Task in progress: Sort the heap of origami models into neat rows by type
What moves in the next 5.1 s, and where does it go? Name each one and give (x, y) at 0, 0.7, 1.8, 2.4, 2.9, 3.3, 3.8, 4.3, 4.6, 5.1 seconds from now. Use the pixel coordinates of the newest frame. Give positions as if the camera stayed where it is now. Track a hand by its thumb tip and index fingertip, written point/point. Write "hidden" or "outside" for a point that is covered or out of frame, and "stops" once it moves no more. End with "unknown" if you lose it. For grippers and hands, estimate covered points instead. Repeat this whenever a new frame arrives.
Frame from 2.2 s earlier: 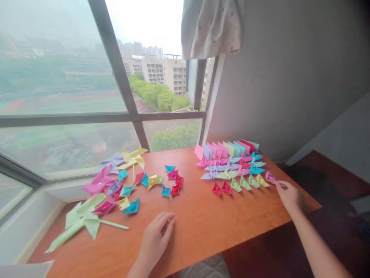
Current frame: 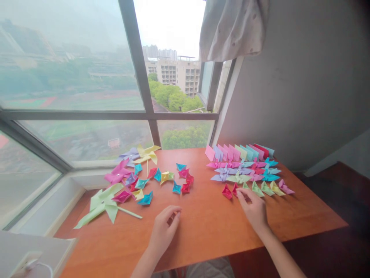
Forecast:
blue paper boat: (146, 199) (146, 199) (178, 213) (199, 225) (285, 185) (295, 186) stops
left hand: (179, 213)/(183, 213) (138, 206)/(136, 203) (169, 214)/(172, 213) (190, 222)/(193, 224) (184, 217)/(186, 216) stops
right hand: (239, 193)/(236, 192) (217, 205)/(214, 207) (212, 210)/(208, 209) (207, 224)/(206, 227) (294, 194)/(294, 192) (301, 192)/(300, 192) (297, 191)/(297, 191) (298, 192)/(299, 192) (299, 193)/(299, 192) (301, 194)/(300, 193)

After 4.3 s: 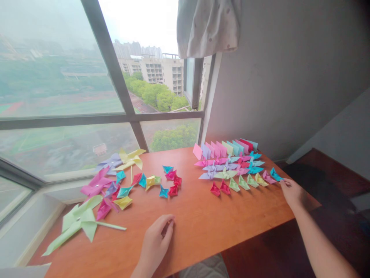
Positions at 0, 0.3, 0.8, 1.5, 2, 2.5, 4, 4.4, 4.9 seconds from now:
blue paper boat: (164, 192) (164, 192) (164, 192) (164, 192) (165, 194) (160, 203) (225, 197) stops
left hand: (172, 223)/(175, 221) (172, 223)/(175, 222) (172, 223)/(175, 222) (168, 216)/(171, 214) (167, 198)/(167, 196) (152, 209)/(156, 206) (177, 230)/(183, 225) (177, 231)/(184, 225) (171, 205)/(172, 196)
right hand: (281, 182)/(282, 181) (282, 182)/(282, 181) (283, 183)/(283, 182) (261, 185)/(260, 182) (209, 214)/(205, 214) (210, 211)/(207, 210) (228, 204)/(231, 207) (227, 204)/(231, 207) (218, 215)/(218, 220)

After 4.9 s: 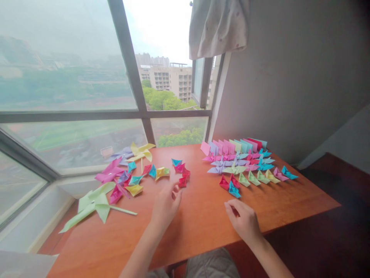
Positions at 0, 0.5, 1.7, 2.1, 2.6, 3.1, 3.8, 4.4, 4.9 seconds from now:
red paper boat: (182, 182) (184, 187) (204, 208) (247, 192) (244, 189) stops
red paper boat: (186, 174) (186, 174) (186, 174) (186, 174) (186, 174) (186, 174) (186, 174) (186, 174) (190, 189)
left hand: (180, 192)/(181, 185) (179, 188)/(182, 187) (190, 206)/(196, 202) (181, 211)/(186, 208) (181, 213)/(187, 211) (182, 213)/(187, 211) (183, 207)/(188, 204) (182, 203)/(187, 200) (180, 197)/(181, 191)
right hand: (228, 205)/(228, 211) (220, 210)/(221, 216) (214, 215)/(213, 219) (255, 202)/(254, 202) (250, 196)/(251, 196) (249, 195)/(251, 197) (224, 206)/(223, 210) (190, 180)/(190, 177) (198, 190)/(195, 192)

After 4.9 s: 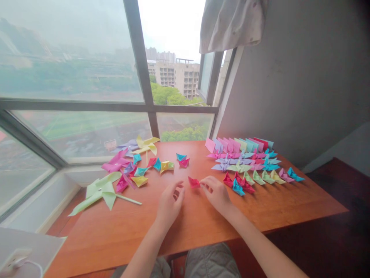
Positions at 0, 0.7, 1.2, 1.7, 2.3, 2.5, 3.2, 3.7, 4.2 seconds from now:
red paper boat: (194, 183) (206, 205) (258, 187) stops
yellow paper boat: (139, 181) (139, 181) (139, 181) (139, 181) (139, 181) (139, 181) (139, 181) (149, 182) (159, 184)
left hand: (184, 190)/(185, 184) (194, 203)/(196, 206) (192, 199)/(195, 198) (191, 199)/(194, 199) (191, 200)/(194, 200) (191, 200)/(195, 200) (173, 183)/(175, 180) (147, 181)/(146, 179) (156, 190)/(158, 190)
right hand: (202, 185)/(199, 186) (220, 208)/(215, 209) (266, 196)/(264, 193) (268, 194)/(266, 193) (266, 192)/(265, 189) (265, 190)/(263, 187) (214, 195)/(211, 197) stops

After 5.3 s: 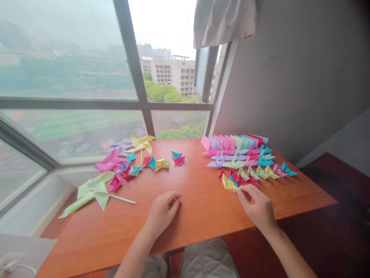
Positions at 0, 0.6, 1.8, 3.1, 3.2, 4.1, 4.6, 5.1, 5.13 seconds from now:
yellow paper boat: (228, 184) (266, 184) (262, 181) stops
yellow paper boat: (160, 164) (160, 164) (160, 164) (167, 167) (171, 175) (197, 210) (198, 205) (277, 181) (278, 181)
left hand: (177, 200)/(182, 199) (177, 200)/(182, 198) (176, 196)/(181, 195) (158, 173)/(161, 172) (162, 175)/(166, 175) (184, 206)/(190, 209) (181, 202)/(185, 204) (179, 199)/(182, 197) (179, 199)/(183, 198)
right hand: (240, 192)/(239, 194) (274, 192)/(274, 192) (233, 188)/(231, 190) (212, 196)/(211, 200) (213, 196)/(211, 199) (208, 208)/(209, 213) (212, 208)/(210, 212) (288, 188)/(287, 188) (289, 189)/(289, 189)

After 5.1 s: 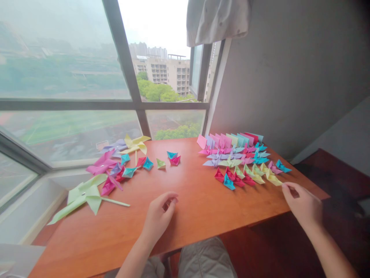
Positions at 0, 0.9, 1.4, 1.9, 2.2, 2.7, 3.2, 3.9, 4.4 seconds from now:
blue paper boat: (148, 164) (148, 164) (148, 164) (148, 164) (149, 164) (164, 173) (191, 207) (239, 186) (282, 178)
left hand: (175, 201)/(178, 199) (175, 200)/(178, 199) (175, 198)/(178, 198) (151, 174)/(151, 172) (149, 169)/(149, 169) (154, 178)/(158, 175) (179, 206)/(185, 207) (176, 204)/(181, 202) (174, 204)/(179, 202)
right hand: (284, 186)/(284, 186) (276, 184)/(277, 183) (235, 188)/(233, 188) (214, 196)/(211, 198) (213, 197)/(211, 199) (213, 197)/(210, 198) (203, 206)/(200, 207) (250, 194)/(248, 193) (290, 185)/(291, 186)

